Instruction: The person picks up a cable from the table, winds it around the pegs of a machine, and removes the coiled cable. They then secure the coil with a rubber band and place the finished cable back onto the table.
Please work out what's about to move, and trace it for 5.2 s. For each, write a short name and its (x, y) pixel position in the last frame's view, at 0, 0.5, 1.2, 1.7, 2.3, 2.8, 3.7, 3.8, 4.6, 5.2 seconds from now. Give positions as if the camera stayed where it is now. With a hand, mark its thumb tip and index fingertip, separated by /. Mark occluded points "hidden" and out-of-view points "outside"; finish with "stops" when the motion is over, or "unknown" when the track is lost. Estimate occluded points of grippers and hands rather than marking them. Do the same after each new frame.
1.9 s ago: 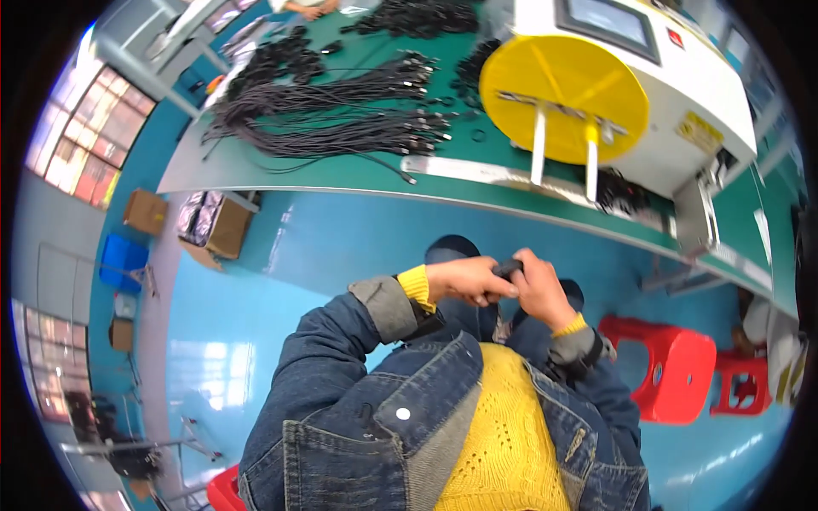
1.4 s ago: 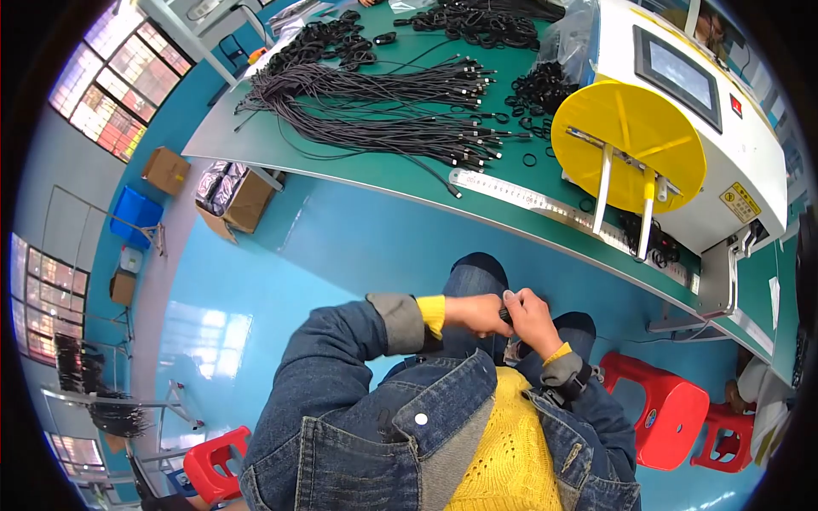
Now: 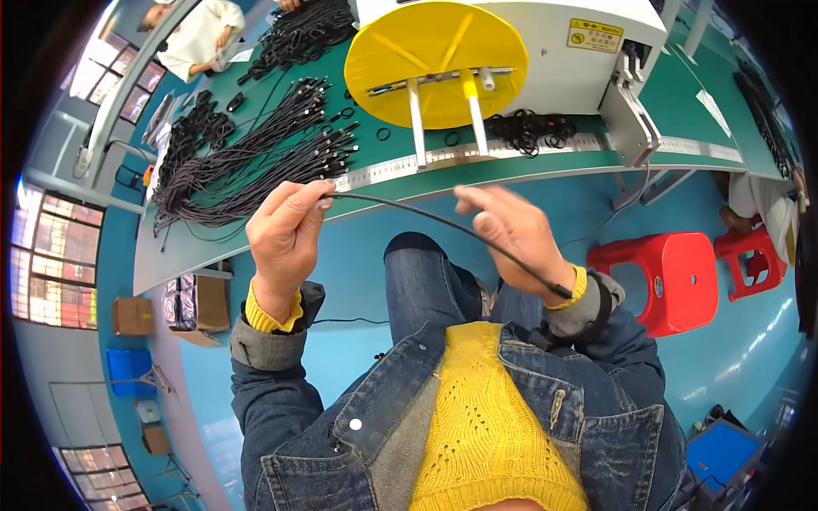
black cable: (403, 206) (471, 196) (449, 117) (432, 87) (400, 89) (433, 103) (449, 104) (449, 103) (459, 128) (456, 134)
left hand: (325, 198)/(328, 181) (404, 205)/(413, 182) (420, 129)/(422, 111) (399, 103)/(402, 91) (388, 118)/(388, 106) (397, 134)/(396, 113) (440, 122)/(421, 79) (443, 122)/(424, 76) (450, 122)/(423, 105) (453, 152)/(426, 144)
right hand: (476, 214)/(468, 181) (563, 172)/(532, 177) (501, 129)/(507, 107) (480, 107)/(498, 119) (516, 217)/(531, 230) (506, 237)/(518, 243) (466, 131)/(496, 74) (462, 134)/(491, 72) (457, 129)/(481, 105) (453, 149)/(484, 130)

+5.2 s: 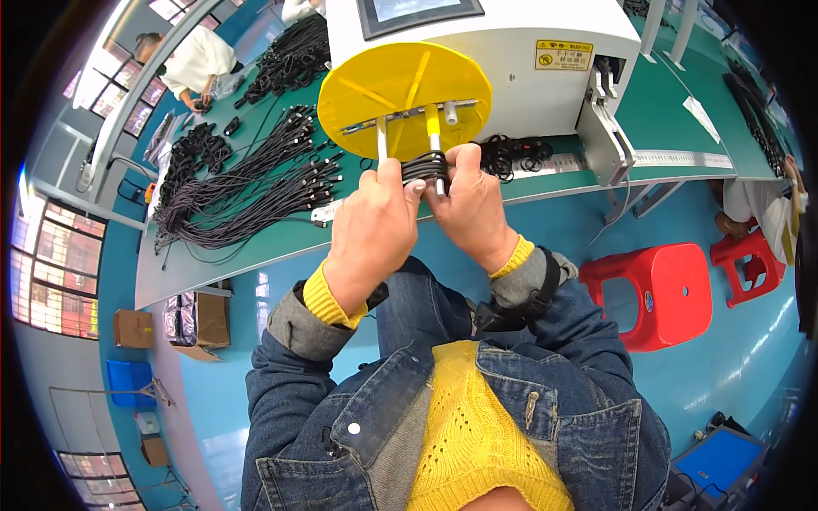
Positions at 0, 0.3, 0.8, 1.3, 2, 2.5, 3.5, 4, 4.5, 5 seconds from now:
black cable: (423, 169) (427, 186) (430, 211) (441, 287) (430, 295) (389, 279) (430, 283) (446, 285) (445, 282) (359, 279)
black rubber band: (430, 169) (430, 169) (430, 169) (430, 169) (430, 169) (441, 202) (464, 280) (443, 281) hidden hidden
left hand: (419, 187)/(395, 180) (422, 198)/(396, 189) (428, 228)/(400, 221) (452, 248)/(466, 259) (449, 314)/(438, 320) (405, 277)/(404, 280) (449, 303)/(442, 300) (457, 306)/(456, 291) (465, 305)/(456, 288) (372, 295)/(364, 303)
right hand: (422, 182)/(451, 163) (436, 184)/(468, 166) (432, 219)/(450, 200) (442, 266)/(447, 256) (429, 296)/(430, 278) (427, 172)/(437, 171) (473, 275)/(455, 275) (443, 294)/(440, 268) (422, 285)/(444, 271) (446, 316)/(459, 320)

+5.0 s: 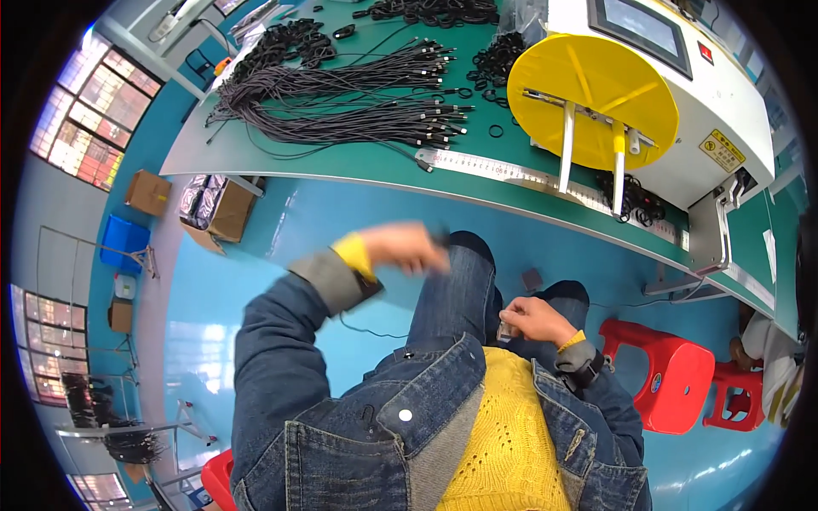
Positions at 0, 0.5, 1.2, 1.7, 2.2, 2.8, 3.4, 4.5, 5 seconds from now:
black cable: hidden (355, 126) (336, 120) (574, 194) (598, 135) (577, 113) (581, 132) (592, 144) (594, 156)
left hand: (445, 263)/(431, 266) (360, 129)/(357, 125) (328, 127)/(331, 124) (495, 171)/(509, 155) (569, 129)/(571, 122) (540, 124)/(543, 117) (537, 139)/(541, 121) (582, 161)/(575, 121) (588, 160)/(575, 136)
right hand: (503, 314)/(509, 323) (516, 314)/(518, 320) (561, 295)/(560, 284) (629, 247)/(653, 221) (624, 175)/(636, 170) (613, 194)/(616, 194) (567, 271)/(568, 270) (578, 176)/(635, 138) (584, 173)/(618, 155)

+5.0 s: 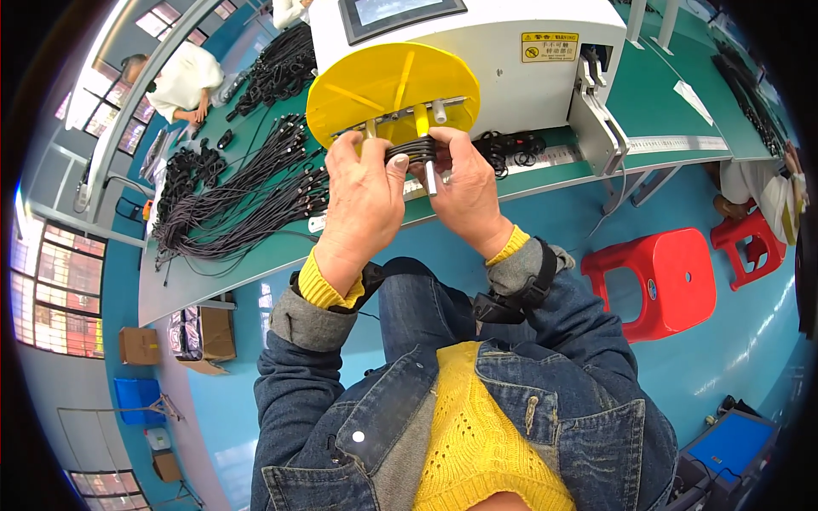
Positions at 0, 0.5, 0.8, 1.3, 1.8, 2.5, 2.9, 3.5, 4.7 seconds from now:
black cable: (412, 151) (415, 154) (428, 227) (447, 290) (457, 295) (455, 303) (424, 272) (436, 264) (436, 285)
black rubber band: hidden hidden hidden hidden hidden hidden hidden (506, 154) (448, 250)
left hand: (402, 160)/(385, 146) (409, 165)/(387, 159) (432, 244)/(404, 238) (466, 304)/(474, 279) (475, 319)/(471, 318) (467, 330)/(465, 333) (440, 283)/(444, 283) (452, 279)/(456, 275) (446, 304)/(452, 300)
right hand: (417, 169)/(433, 133) (415, 167)/(438, 142) (431, 230)/(448, 210) (451, 282)/(454, 266) (455, 286)/(460, 274) (461, 296)/(452, 283) (471, 233)/(473, 221) (507, 150)/(510, 161) (456, 273)/(446, 264)

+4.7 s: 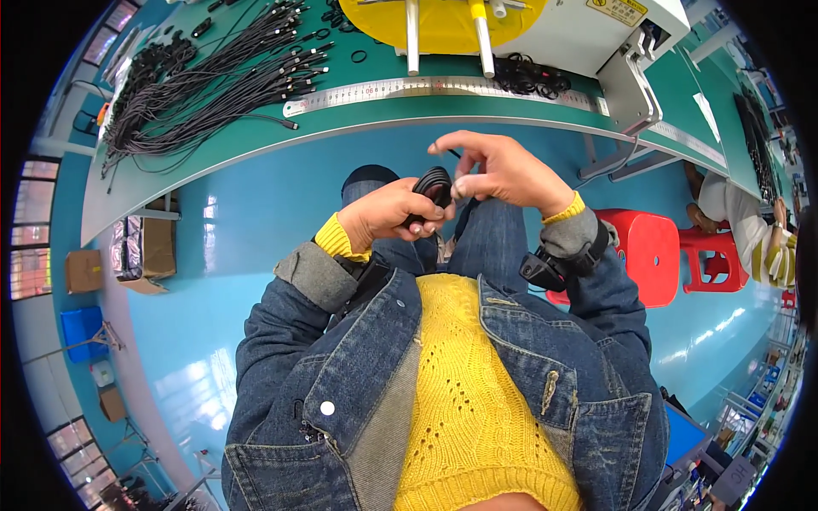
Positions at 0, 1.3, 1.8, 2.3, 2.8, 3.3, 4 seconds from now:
black cable: (431, 192) (428, 201) (439, 209) (434, 208) (245, 71) hidden hidden
left hand: (439, 216)/(445, 212) (430, 159)/(451, 201) (454, 226)/(456, 226) (452, 228)/(440, 236) (263, 67)/(263, 78) (339, 74)/(347, 62) (257, 108)/(259, 101)
right hand: (460, 182)/(448, 170) (452, 187)/(445, 171) (451, 193)/(452, 183) (437, 214)/(433, 194) (441, 220)/(439, 210) (440, 223)/(440, 217) (451, 228)/(450, 221)

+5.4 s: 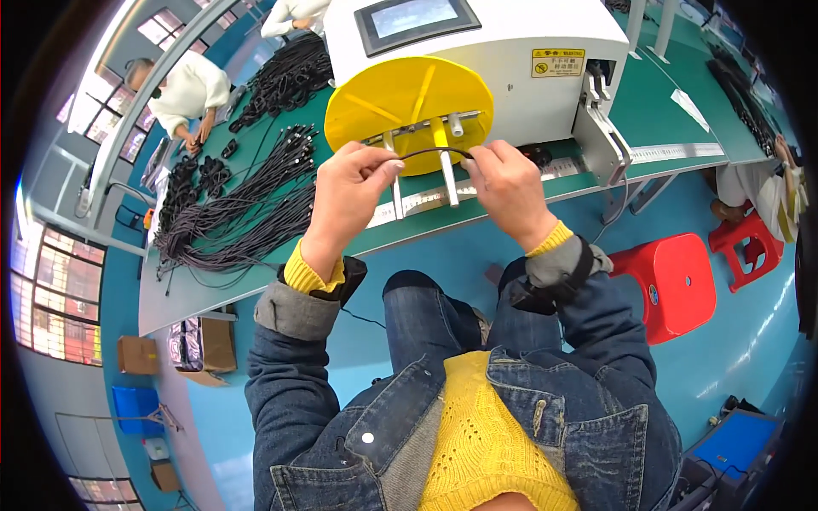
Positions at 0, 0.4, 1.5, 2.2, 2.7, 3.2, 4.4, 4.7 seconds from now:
black cable: (424, 151) (416, 128) (417, 155) (419, 153) (421, 151) (429, 160) (453, 284) (460, 306)
left hand: (401, 166)/(400, 158) (392, 143)/(393, 140) (396, 189)/(389, 161) (432, 192)/(422, 169) (428, 177)/(411, 137) (420, 173)/(401, 140) (462, 263)/(477, 276) (476, 327)/(465, 331)
right hand: (471, 163)/(473, 148) (469, 145)/(475, 141) (496, 252)/(500, 251) (447, 180)/(442, 187) (449, 183)/(461, 121) (445, 181)/(455, 123) (457, 267)/(461, 257) (463, 300)/(460, 284)

